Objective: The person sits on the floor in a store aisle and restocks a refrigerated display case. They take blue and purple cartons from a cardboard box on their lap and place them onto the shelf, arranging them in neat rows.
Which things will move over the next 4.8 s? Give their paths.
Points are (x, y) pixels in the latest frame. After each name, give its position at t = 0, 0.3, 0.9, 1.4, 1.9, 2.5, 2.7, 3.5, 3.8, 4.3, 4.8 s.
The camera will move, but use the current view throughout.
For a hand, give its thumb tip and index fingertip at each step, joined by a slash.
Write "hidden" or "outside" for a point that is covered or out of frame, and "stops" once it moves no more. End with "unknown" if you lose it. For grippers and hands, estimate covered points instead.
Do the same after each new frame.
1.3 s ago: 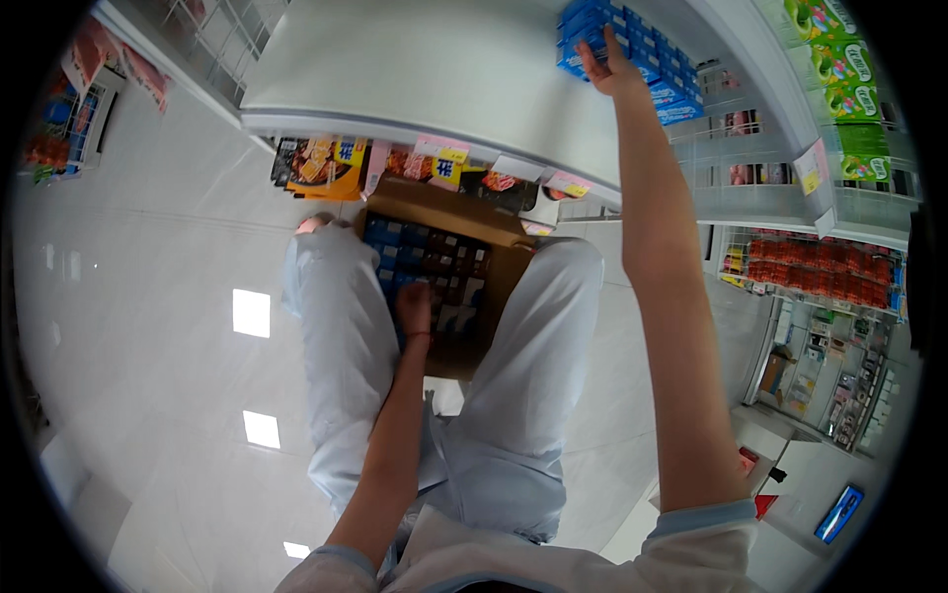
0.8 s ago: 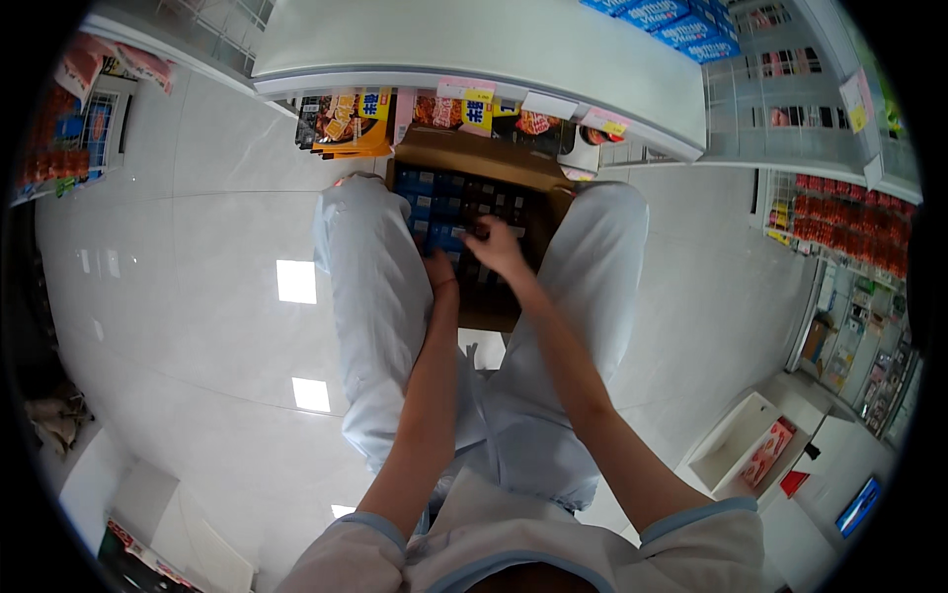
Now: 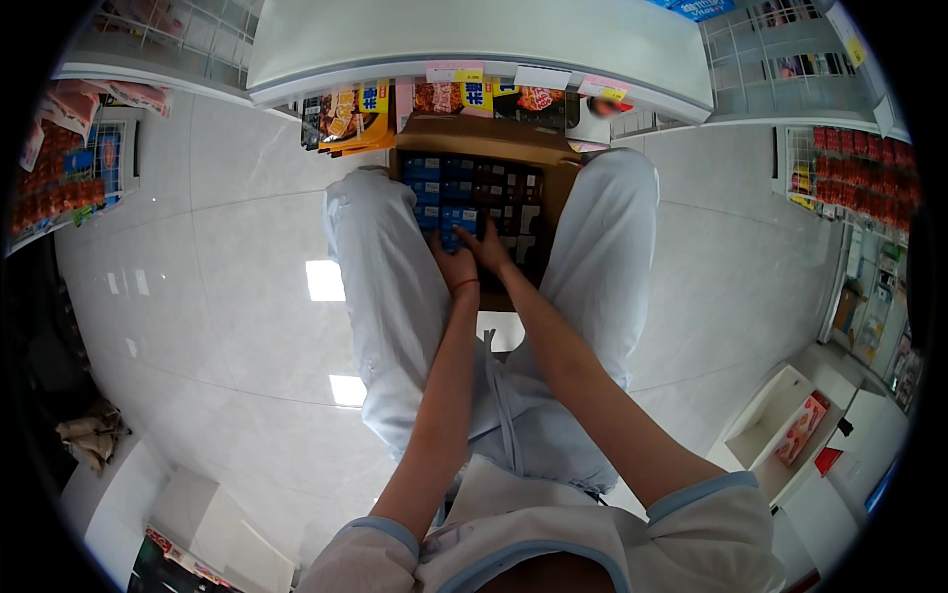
blue Vitasoy carton: (459, 218) (459, 218) (482, 219) (489, 218) (500, 223) (506, 255) (556, 202) (681, 44) (693, 39) (706, 18) (705, 15)
blue Vitasoy carton: (455, 239) (456, 237) (483, 236) (484, 238) (497, 253) (474, 219) (463, 223) (499, 262) (503, 267) (496, 265) (494, 264)
left hand: (453, 245)/(439, 229) (459, 242)/(444, 227) (478, 245)/(473, 224) (469, 239)/(460, 226) (447, 207)/(478, 201) (444, 221)/(481, 212) (437, 226)/(475, 212) (454, 217)/(518, 224) (461, 217)/(524, 231) (459, 218)/(515, 236) (458, 218)/(507, 235)
right hand: (455, 232)/(482, 212) (457, 230)/(484, 208) (483, 218)/(499, 217) (487, 223)/(511, 221) (494, 239)/(524, 212) (503, 274)/(535, 207) (563, 213)/(614, 158) (707, 32)/(708, 54) (713, 30)/(681, 35) (724, 12)/(698, 18) (721, 9)/(702, 17)

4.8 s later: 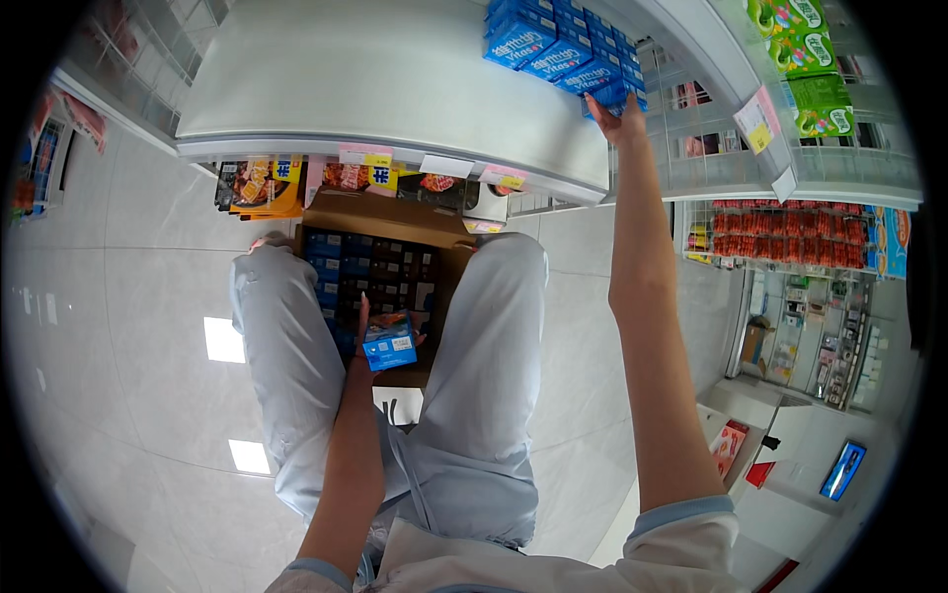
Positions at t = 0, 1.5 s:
right hand: (631, 92)/(611, 99) (440, 327)/(448, 306)

